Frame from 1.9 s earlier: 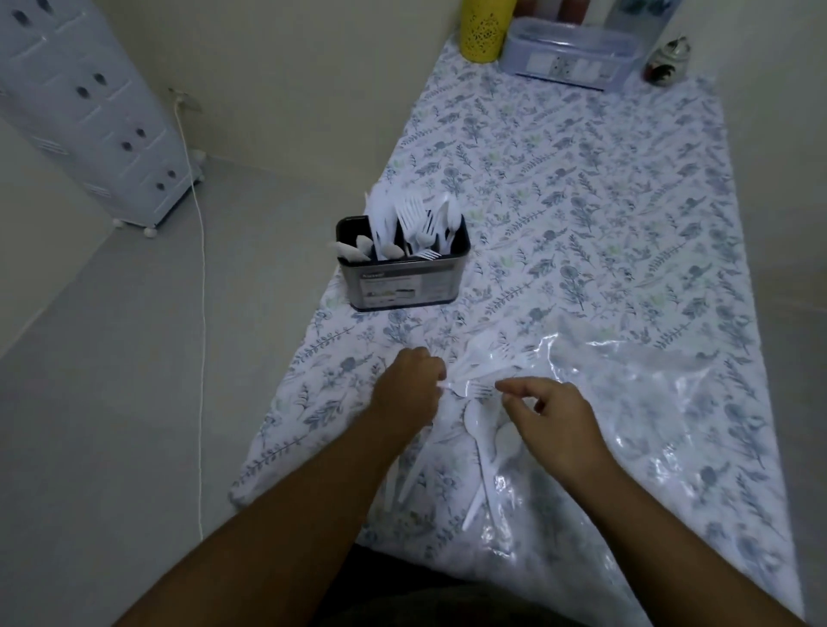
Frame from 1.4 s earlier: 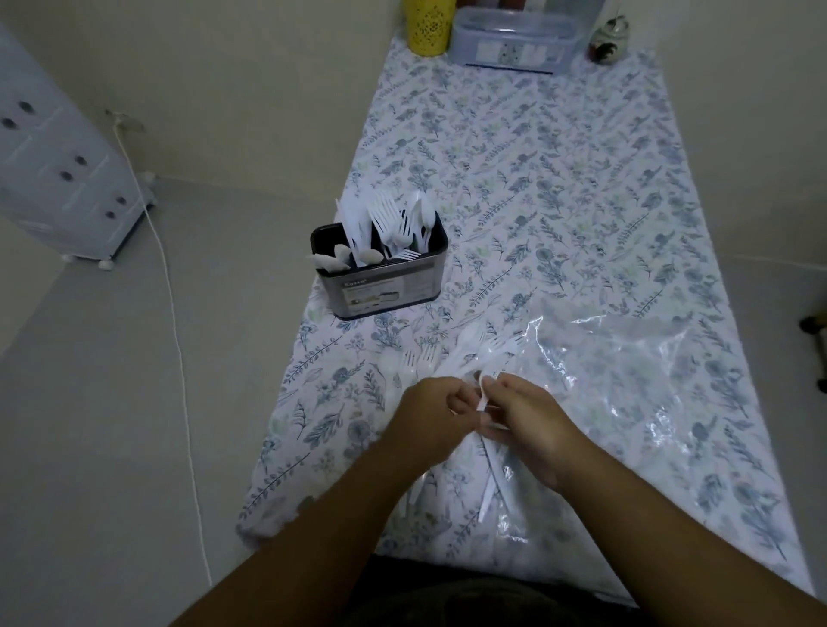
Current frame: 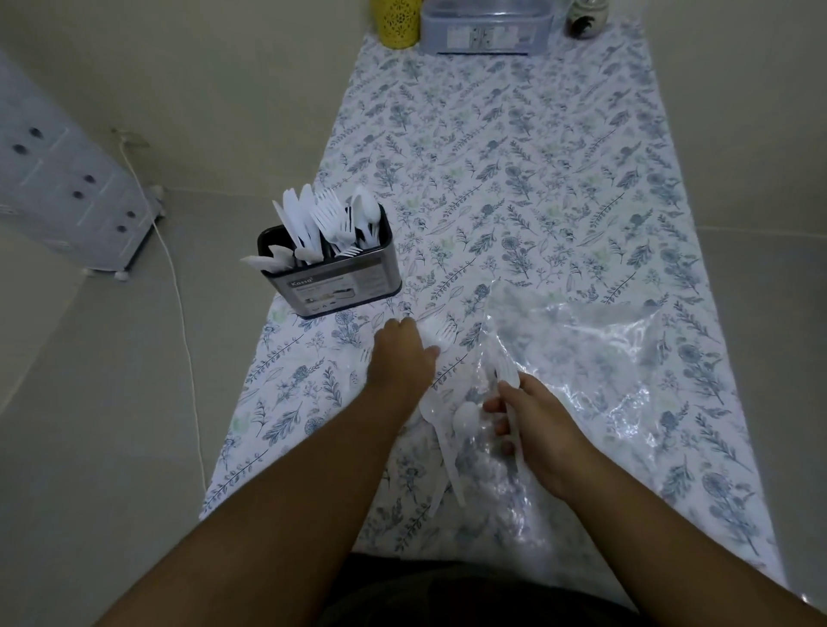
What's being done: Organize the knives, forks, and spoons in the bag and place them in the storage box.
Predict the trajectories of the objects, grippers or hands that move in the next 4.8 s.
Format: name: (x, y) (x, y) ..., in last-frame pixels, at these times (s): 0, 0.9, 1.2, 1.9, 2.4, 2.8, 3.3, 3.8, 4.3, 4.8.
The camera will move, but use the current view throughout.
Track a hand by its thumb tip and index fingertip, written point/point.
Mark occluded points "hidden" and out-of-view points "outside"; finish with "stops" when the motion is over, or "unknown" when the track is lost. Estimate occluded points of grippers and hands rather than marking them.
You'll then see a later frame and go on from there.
bunch of white plastic forks: (513, 407) (473, 400) (477, 409) (511, 409) (448, 422) (454, 428) (474, 424) (473, 405) (464, 399) (453, 416)
left hand: (435, 344)/(413, 330) (465, 369)/(460, 368) (456, 375)/(468, 368) (461, 333)/(457, 325) (424, 405)/(439, 390) (373, 372)/(352, 373) (395, 363)/(388, 359) (411, 345)/(408, 341) (462, 385)/(454, 371) (455, 395)/(449, 381)
right hand: (499, 383)/(490, 384) (473, 369)/(464, 336) (464, 387)/(459, 349) (497, 392)/(494, 384) (435, 412)/(431, 394) (442, 420)/(440, 404) (462, 420)/(459, 403) (460, 395)/(459, 392) (455, 402)/(450, 389) (464, 391)/(437, 378)

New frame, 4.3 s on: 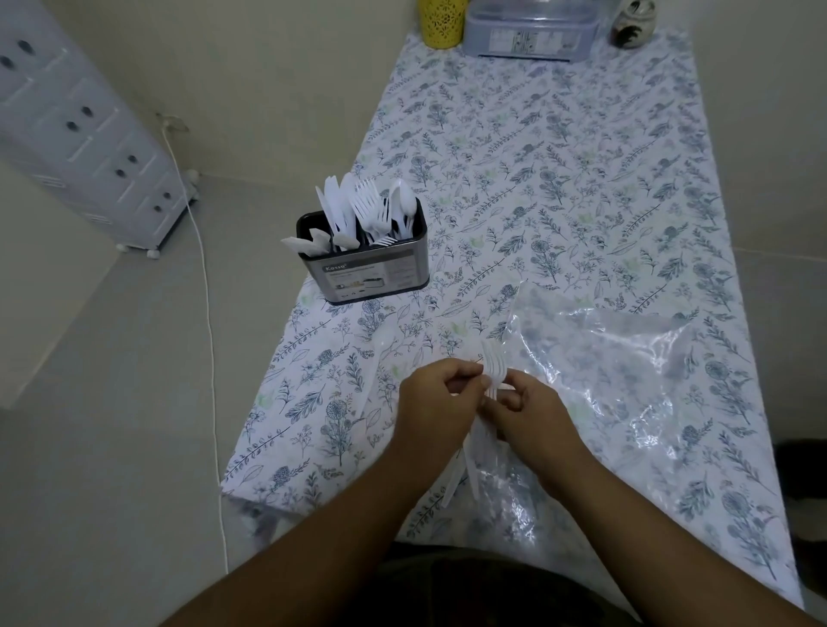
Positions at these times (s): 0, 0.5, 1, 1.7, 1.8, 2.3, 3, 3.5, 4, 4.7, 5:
bunch of white plastic forks: (488, 393) (477, 406) (469, 377) (442, 344) (437, 354) (380, 228) (367, 189) (368, 205) (375, 220) stops
bunch of white plastic spoons: (463, 468) (463, 468) (463, 468) (463, 468) (463, 468) (463, 468) (463, 468) (463, 468) (463, 468) (458, 402) (496, 441)
left hand: (487, 379)/(480, 365) (480, 388)/(474, 374) (464, 365)/(460, 342) (431, 341)/(425, 307) (427, 348)/(425, 316) (362, 214)/(369, 188) (350, 181)/(350, 158) (360, 222)/(351, 196) (367, 263)/(376, 255) (449, 426)/(452, 426) (405, 398)/(397, 395)
right hand: (479, 395)/(474, 382) (488, 386)/(463, 370) (482, 368)/(468, 338) (448, 345)/(442, 315) (440, 353)/(432, 322) (378, 221)/(380, 201) (365, 185)/(364, 163) (373, 211)/(373, 186) (402, 252)/(392, 242) (461, 374)/(452, 367) (486, 415)/(476, 398)

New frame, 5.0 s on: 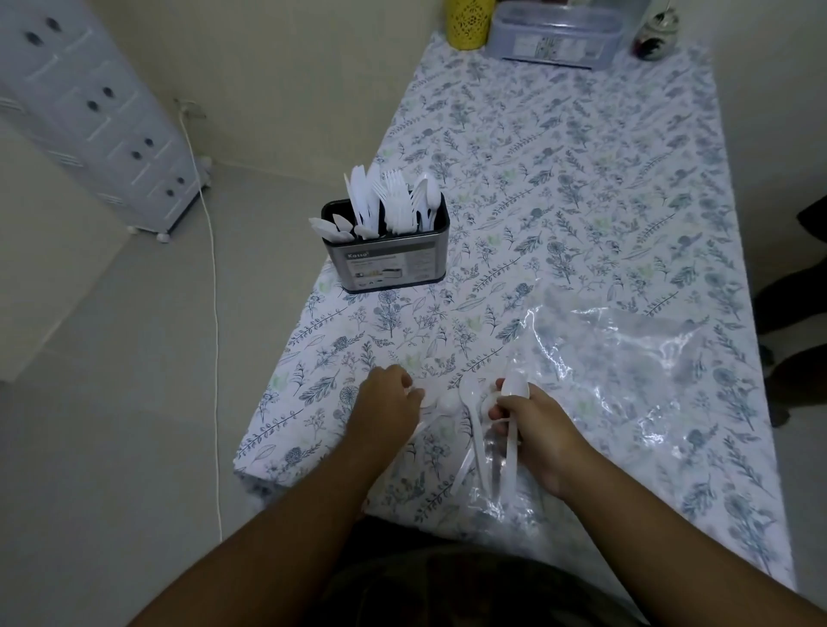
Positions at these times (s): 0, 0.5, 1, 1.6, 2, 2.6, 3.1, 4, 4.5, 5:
bunch of white plastic spoons: (512, 429) (498, 432) (532, 444) (552, 450) (536, 446) (529, 450) (512, 438) (477, 365) (453, 215) (431, 197)
left hand: (418, 386)/(410, 383) (473, 384)/(473, 391) (495, 377)/(490, 384) (501, 427)/(489, 405) (503, 410)/(511, 401) (447, 413)/(439, 413) (523, 412)/(524, 411) (472, 363)/(481, 352) (449, 195)/(447, 167) (424, 188)/(417, 165)
right hand: (499, 407)/(489, 389) (493, 400)/(481, 390) (519, 399)/(510, 404) (547, 423)/(534, 408) (525, 407)/(519, 406) (515, 434)/(513, 407) (514, 418)/(492, 403) (485, 373)/(487, 346) (466, 210)/(466, 179) (444, 198)/(448, 175)

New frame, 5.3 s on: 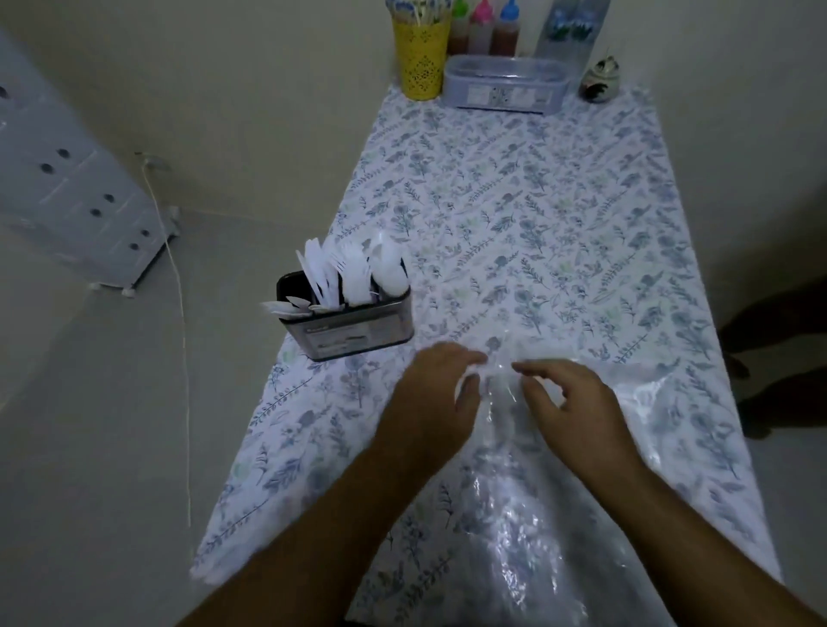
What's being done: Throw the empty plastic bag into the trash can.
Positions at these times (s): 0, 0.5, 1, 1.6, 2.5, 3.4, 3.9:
clear plastic bag: (562, 478) (563, 515) (561, 518) (553, 518) (562, 554) outside outside
left hand: (473, 375)/(481, 351) (531, 471)/(532, 441) (547, 458)/(546, 375) (496, 441)/(496, 460) (494, 450)/(495, 456) outside outside
right hand: (525, 383)/(513, 368) (607, 530)/(616, 484) (604, 481)/(612, 430) (659, 507)/(646, 503) (653, 533)/(653, 530) outside outside

